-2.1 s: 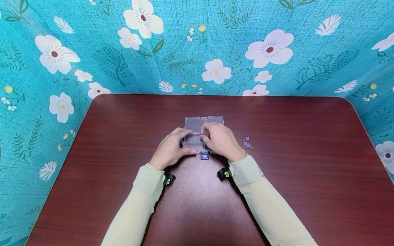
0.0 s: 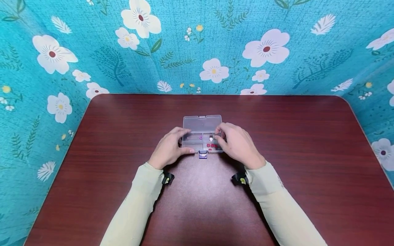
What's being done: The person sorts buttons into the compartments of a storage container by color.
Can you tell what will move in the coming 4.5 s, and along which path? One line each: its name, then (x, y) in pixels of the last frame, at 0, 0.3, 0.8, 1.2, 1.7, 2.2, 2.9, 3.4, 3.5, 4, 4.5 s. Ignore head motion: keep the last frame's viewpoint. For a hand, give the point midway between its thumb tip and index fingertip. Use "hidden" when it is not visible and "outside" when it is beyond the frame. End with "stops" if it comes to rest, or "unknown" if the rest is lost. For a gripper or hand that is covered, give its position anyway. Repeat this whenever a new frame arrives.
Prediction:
right hand: (220, 136) (226, 137) (234, 141) (240, 142) (244, 145) (247, 147) stops

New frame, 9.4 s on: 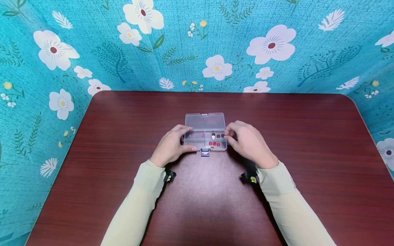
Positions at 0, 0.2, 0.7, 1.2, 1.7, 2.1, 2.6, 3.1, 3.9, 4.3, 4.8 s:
right hand: (231, 137) (229, 136) (223, 137) (216, 136) (211, 136) (208, 136) (206, 135) (205, 135) (205, 136) (206, 134) (211, 134)

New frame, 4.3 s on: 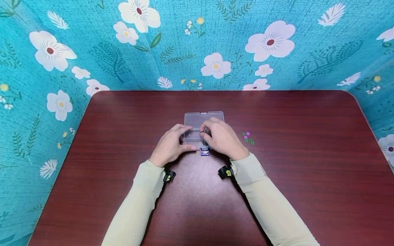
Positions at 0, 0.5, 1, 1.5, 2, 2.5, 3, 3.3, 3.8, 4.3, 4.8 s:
right hand: (205, 133) (211, 133) (219, 130) (230, 130) (243, 127) (252, 130) (252, 133) stops

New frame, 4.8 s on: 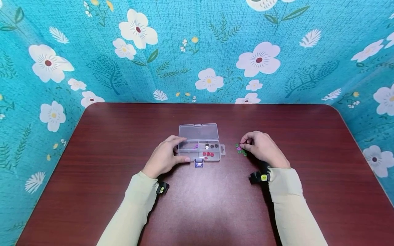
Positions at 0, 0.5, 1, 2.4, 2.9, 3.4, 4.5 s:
right hand: (246, 146) (246, 146) (247, 145) (245, 143) (241, 142) (235, 143) (222, 144)

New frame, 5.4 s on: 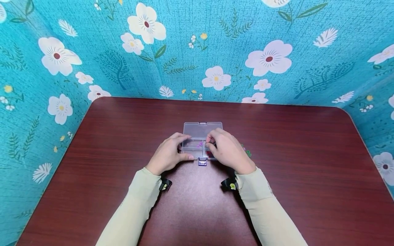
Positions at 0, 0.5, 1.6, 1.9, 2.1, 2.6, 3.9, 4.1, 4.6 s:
right hand: (211, 144) (204, 144) (200, 141) (201, 141) (200, 142) (201, 141) (220, 141) (223, 141) (230, 142)

